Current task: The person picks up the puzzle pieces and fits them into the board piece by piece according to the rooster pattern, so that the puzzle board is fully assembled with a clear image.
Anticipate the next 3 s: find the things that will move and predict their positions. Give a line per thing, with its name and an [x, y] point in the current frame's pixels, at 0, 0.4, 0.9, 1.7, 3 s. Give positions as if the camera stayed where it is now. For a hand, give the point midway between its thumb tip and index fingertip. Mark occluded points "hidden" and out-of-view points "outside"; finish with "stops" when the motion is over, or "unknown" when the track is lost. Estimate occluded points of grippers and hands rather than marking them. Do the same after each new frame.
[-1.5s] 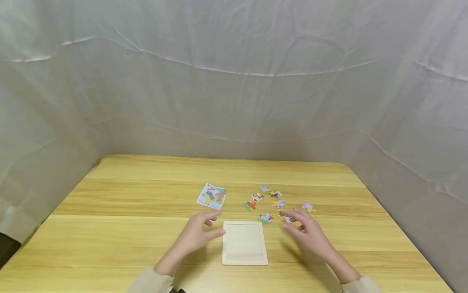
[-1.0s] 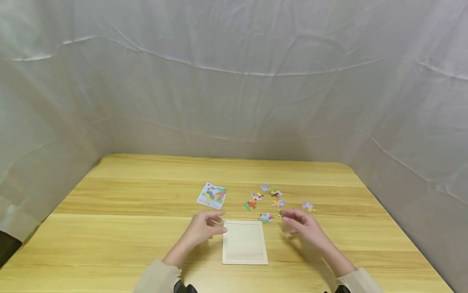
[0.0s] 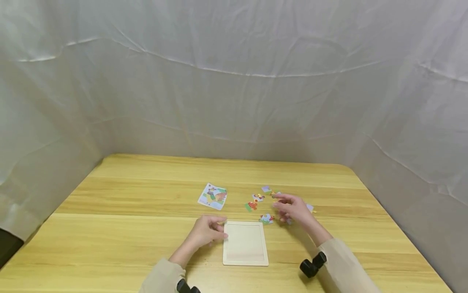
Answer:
right hand: [274, 200] [269, 197] [262, 195] [261, 197] [264, 199]

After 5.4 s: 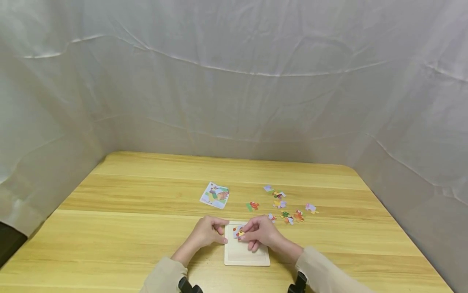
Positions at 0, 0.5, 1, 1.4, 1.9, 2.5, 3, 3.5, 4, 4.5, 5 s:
right hand: [243, 236] [243, 237] [241, 236] [240, 233] [238, 232] [237, 231] [244, 225] [257, 221] [268, 220] stops

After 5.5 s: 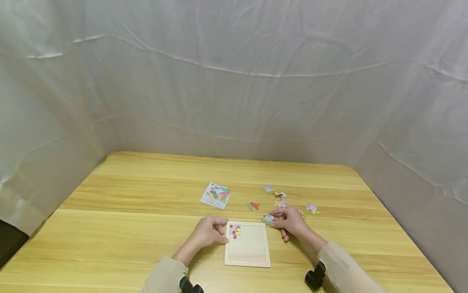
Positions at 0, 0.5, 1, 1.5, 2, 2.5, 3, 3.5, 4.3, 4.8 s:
light blue puzzle piece with red comb: [268, 219] [269, 217] [267, 216] [264, 219] [261, 221] [258, 221] [250, 226] [246, 228] stops
right hand: [271, 219] [272, 216] [271, 214] [269, 217] [264, 215] [262, 218] [256, 224] [251, 226] [249, 231] [248, 232]

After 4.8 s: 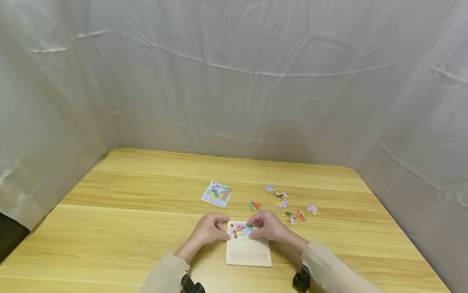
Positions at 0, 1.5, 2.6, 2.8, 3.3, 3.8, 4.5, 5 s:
right hand: [249, 232] [243, 233] [242, 233] [242, 233] [247, 232] [246, 231] [251, 219] [259, 207]

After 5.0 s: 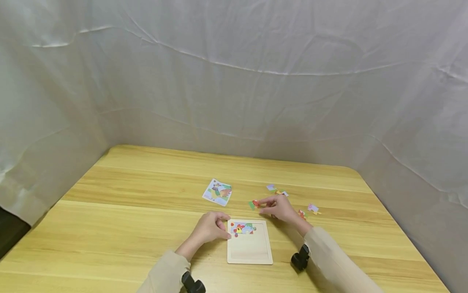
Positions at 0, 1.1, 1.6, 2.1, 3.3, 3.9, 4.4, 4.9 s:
green and red puzzle piece: [254, 204] [256, 204] [257, 205] [259, 206] [259, 226] [258, 230] [257, 230] hidden
right hand: [260, 207] [257, 204] [260, 205] [263, 205] [262, 224] [260, 227] [257, 230] unknown

